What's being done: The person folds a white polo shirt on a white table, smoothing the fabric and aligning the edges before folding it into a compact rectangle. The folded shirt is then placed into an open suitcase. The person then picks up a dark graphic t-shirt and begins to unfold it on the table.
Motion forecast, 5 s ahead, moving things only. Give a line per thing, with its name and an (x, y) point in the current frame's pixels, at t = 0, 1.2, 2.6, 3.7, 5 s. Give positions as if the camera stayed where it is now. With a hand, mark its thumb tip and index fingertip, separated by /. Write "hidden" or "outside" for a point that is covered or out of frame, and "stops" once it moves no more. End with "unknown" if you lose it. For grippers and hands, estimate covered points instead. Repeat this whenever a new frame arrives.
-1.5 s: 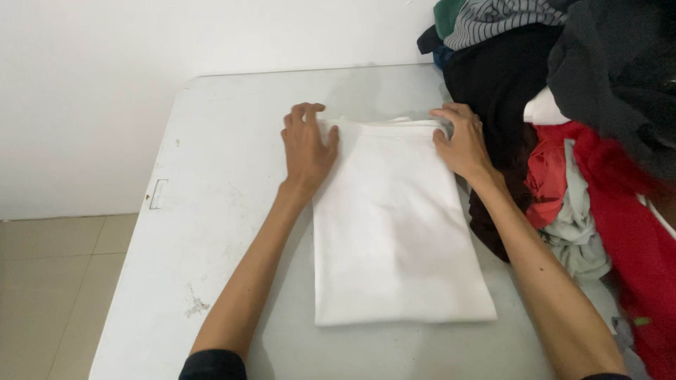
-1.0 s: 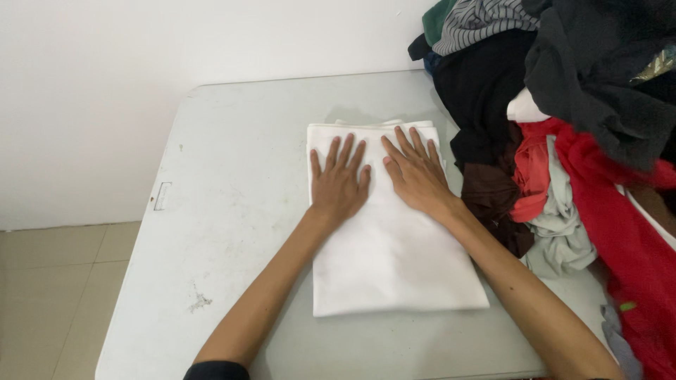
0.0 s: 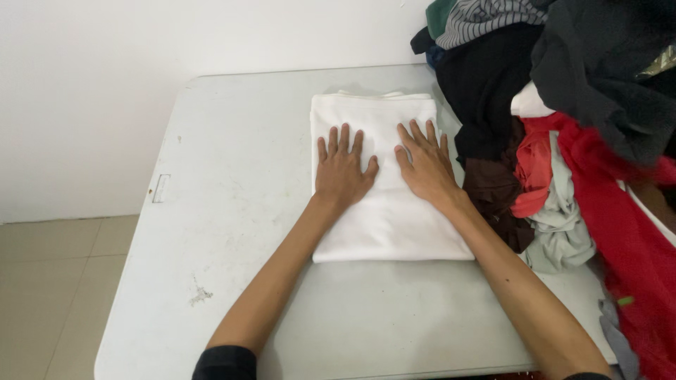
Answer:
white polo shirt: (382, 174) (376, 175) (375, 173) (385, 217) (384, 227)
left hand: (375, 160)/(358, 131) (348, 185)/(338, 162) (401, 233)/(376, 186) (330, 181)/(304, 153) (313, 150)/(301, 133)
right hand: (399, 152)/(402, 129) (399, 178)/(398, 156) (397, 200)/(399, 169) (426, 184)/(438, 159) (438, 158)/(447, 130)

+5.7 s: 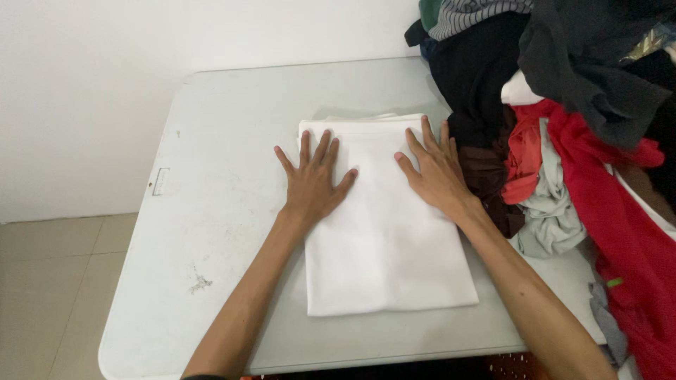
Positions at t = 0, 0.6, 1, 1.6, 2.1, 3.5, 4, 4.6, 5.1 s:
white polo shirt: (378, 209) (377, 210) (373, 188) (372, 165) (369, 143) (363, 141) (359, 135) (362, 128) (367, 163)
left hand: (353, 174)/(331, 140) (346, 177)/(322, 146) (358, 181)/(346, 152) (353, 176)/(342, 152) (380, 175)/(367, 139) (333, 189)/(328, 186) (313, 164)/(302, 163) (302, 145)/(293, 160) (290, 128)/(296, 150)
right hand: (397, 158)/(405, 131) (395, 165)/(407, 136) (389, 168)/(391, 142) (393, 165)/(393, 143) (390, 162)/(390, 137) (403, 188)/(407, 176) (424, 173)/(429, 149) (433, 142)/(442, 133) (437, 135)/(428, 128)

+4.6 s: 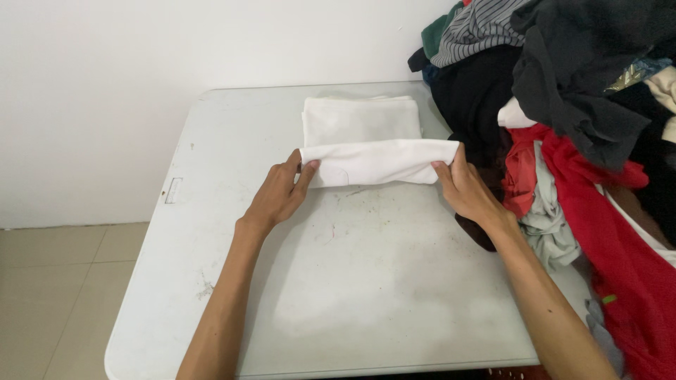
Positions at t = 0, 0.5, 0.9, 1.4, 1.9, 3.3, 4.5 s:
white polo shirt: (370, 148) (374, 180) (377, 202) (377, 204) (382, 220) (383, 229) (378, 204)
left hand: (314, 162)/(304, 176) (304, 146)/(308, 166) (315, 164)/(313, 170) (312, 169)/(309, 174) (317, 181)/(316, 189) (343, 211)/(325, 190) (338, 201)/(327, 173)
right hand: (436, 161)/(444, 154) (439, 155)/(431, 149) (427, 175)/(430, 164) (430, 168)/(433, 171) (431, 185)/(429, 181) (414, 204)/(432, 184) (427, 176)/(427, 166)

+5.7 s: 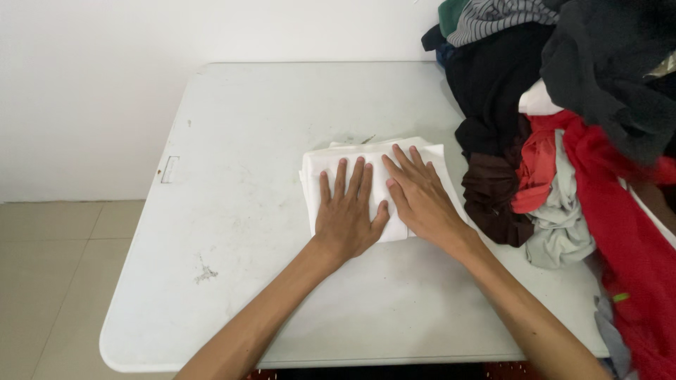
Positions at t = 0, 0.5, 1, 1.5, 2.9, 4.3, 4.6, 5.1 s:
white polo shirt: (378, 191) (372, 187) (381, 186) (376, 185) (371, 184) (397, 166) (408, 136) (378, 186)
left hand: (385, 206)/(366, 165) (356, 181)/(330, 147) (361, 185)/(348, 152) (366, 184)/(351, 150) (339, 173)/(292, 150) (363, 196)/(365, 167) (305, 153)/(307, 147) (324, 154)/(327, 153)
right hand: (391, 186)/(388, 161) (393, 173)/(407, 141) (419, 167)/(424, 142) (396, 175)/(402, 144) (411, 167)/(442, 145) (402, 167)/(393, 148) (446, 143)/(427, 110) (429, 148)/(424, 154)

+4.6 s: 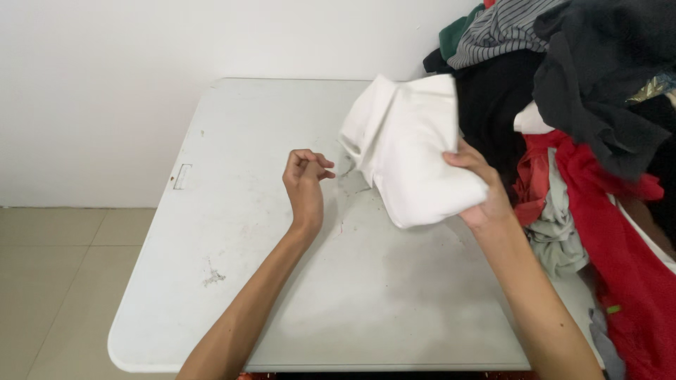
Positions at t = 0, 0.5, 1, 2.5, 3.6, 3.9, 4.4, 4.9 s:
white polo shirt: (412, 151) (382, 198) (375, 196) (379, 194) stops
left hand: (315, 164)/(317, 159) (333, 165)/(334, 165) (318, 154)/(316, 172) (355, 176)/(352, 158) (385, 186)/(397, 165) (383, 171)/(389, 168) (381, 185)/(380, 171) (371, 179)/(350, 154)
right hand: (446, 158)/(429, 128) (431, 163)/(426, 169) (426, 165)/(433, 172) (409, 177)/(411, 148) (407, 164)/(411, 140) (403, 170)/(414, 144) (396, 179)/(399, 154) (398, 177)/(414, 149)

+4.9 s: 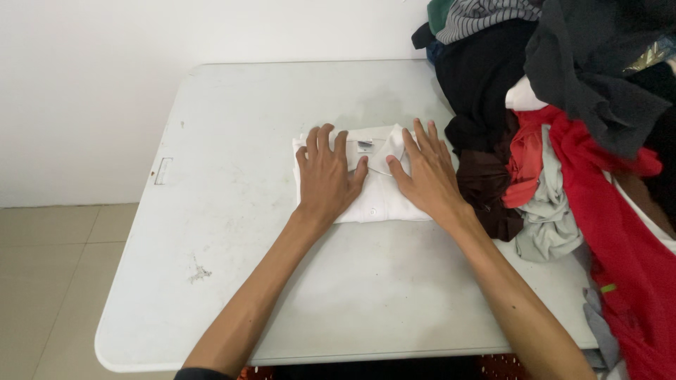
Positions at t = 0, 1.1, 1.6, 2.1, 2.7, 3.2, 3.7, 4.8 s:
white polo shirt: (372, 177) (368, 180) (368, 179) (371, 179) (366, 178) (372, 175) (433, 113) outside
left hand: (362, 165)/(341, 139) (309, 149)/(306, 140) (308, 143)/(307, 142) (365, 174)/(337, 140) (315, 168)/(287, 174) (332, 152)/(311, 143) (352, 77)/(350, 41) outside
right hand: (391, 162)/(408, 132) (418, 146)/(418, 138) (418, 138)/(418, 129) (390, 168)/(405, 141) (410, 161)/(438, 154) (421, 155)/(438, 144) (508, 87)/(493, 63) outside

